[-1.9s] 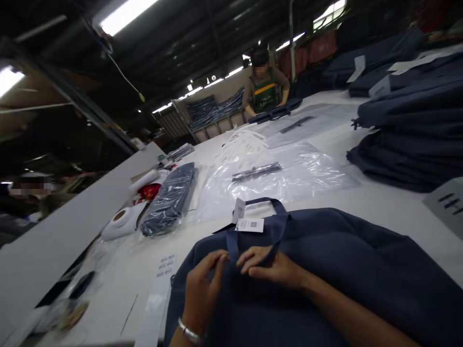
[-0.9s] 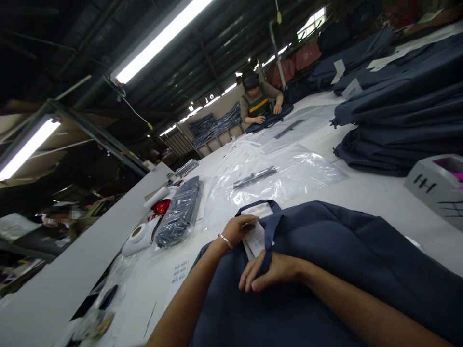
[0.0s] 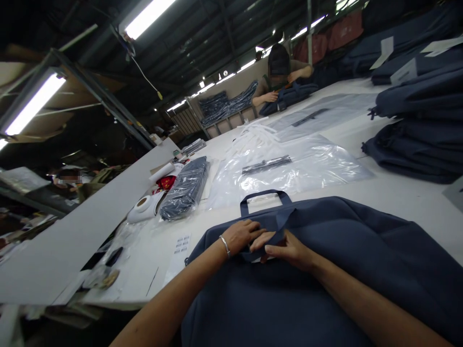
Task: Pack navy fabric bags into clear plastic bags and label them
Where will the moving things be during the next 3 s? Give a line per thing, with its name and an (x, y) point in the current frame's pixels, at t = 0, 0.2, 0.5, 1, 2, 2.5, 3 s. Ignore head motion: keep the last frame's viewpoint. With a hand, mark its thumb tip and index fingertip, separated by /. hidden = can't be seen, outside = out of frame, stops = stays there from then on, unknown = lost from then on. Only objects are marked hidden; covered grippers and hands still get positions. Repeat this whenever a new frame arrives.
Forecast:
navy fabric bag: (304, 280) (302, 282) (301, 279) (303, 282) (297, 284) (291, 285) (285, 287)
bunch of hang tags: (258, 251) (257, 255) (249, 240) (250, 241) (255, 269) (259, 275) (264, 281)
left hand: (259, 243)/(269, 232) (256, 240)/(266, 231) (226, 238)/(231, 224) (239, 240)/(237, 227) (254, 287)/(262, 273) unknown
right hand: (265, 255)/(254, 252) (262, 250)/(254, 244) (259, 248)/(252, 232) (261, 247)/(260, 242) (259, 243)/(262, 249) unknown

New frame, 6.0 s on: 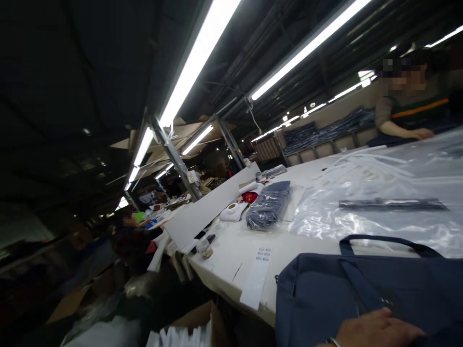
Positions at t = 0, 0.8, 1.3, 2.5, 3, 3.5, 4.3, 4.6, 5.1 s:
navy fabric bag: hidden (351, 226) (418, 318) hidden (407, 267) (449, 322) (435, 320) (453, 316) outside

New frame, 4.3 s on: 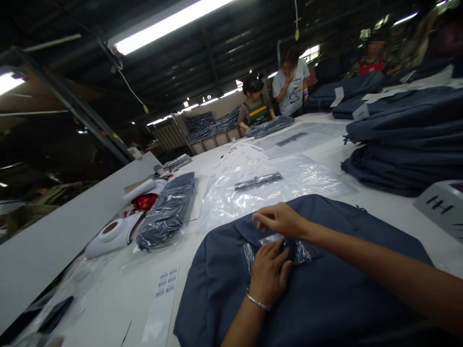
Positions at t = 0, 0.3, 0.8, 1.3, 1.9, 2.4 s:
navy fabric bag: (297, 280) (300, 264) (301, 246) (309, 244) (311, 245) (309, 224)
clear plastic bag: (268, 185) (268, 185) (268, 185) (272, 169) (285, 162) (283, 158)
left hand: (288, 264)/(291, 250) (291, 272)/(294, 261) (255, 212)/(255, 208) (253, 198)/(252, 204) (254, 201)/(254, 196) (250, 210)/(252, 209)
right hand: (254, 216)/(255, 225) (248, 217)/(249, 229) (247, 238)/(249, 247) (245, 235)/(247, 244) (280, 201)/(271, 187) (274, 205)/(270, 188)

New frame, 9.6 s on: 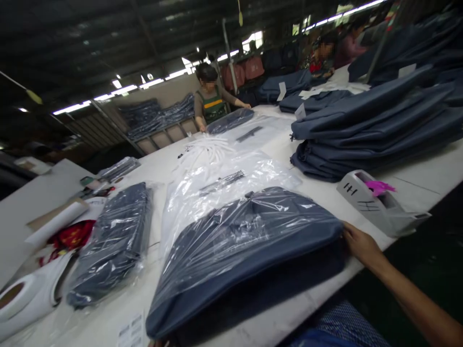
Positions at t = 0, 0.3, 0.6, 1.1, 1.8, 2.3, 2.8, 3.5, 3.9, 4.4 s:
navy fabric bag: (246, 260) (251, 263) (251, 272) (253, 269) (255, 272) (245, 270) (236, 268) (230, 234) (227, 232) (227, 240)
clear plastic bag: (242, 236) (247, 241) (247, 249) (250, 247) (251, 259) (242, 259) (235, 259) (230, 225) (224, 218) (227, 228)
right hand: (335, 223)/(329, 221) (344, 221)/(336, 215) (347, 215)/(341, 210) (357, 236)/(349, 221) (315, 289)/(300, 276) unknown

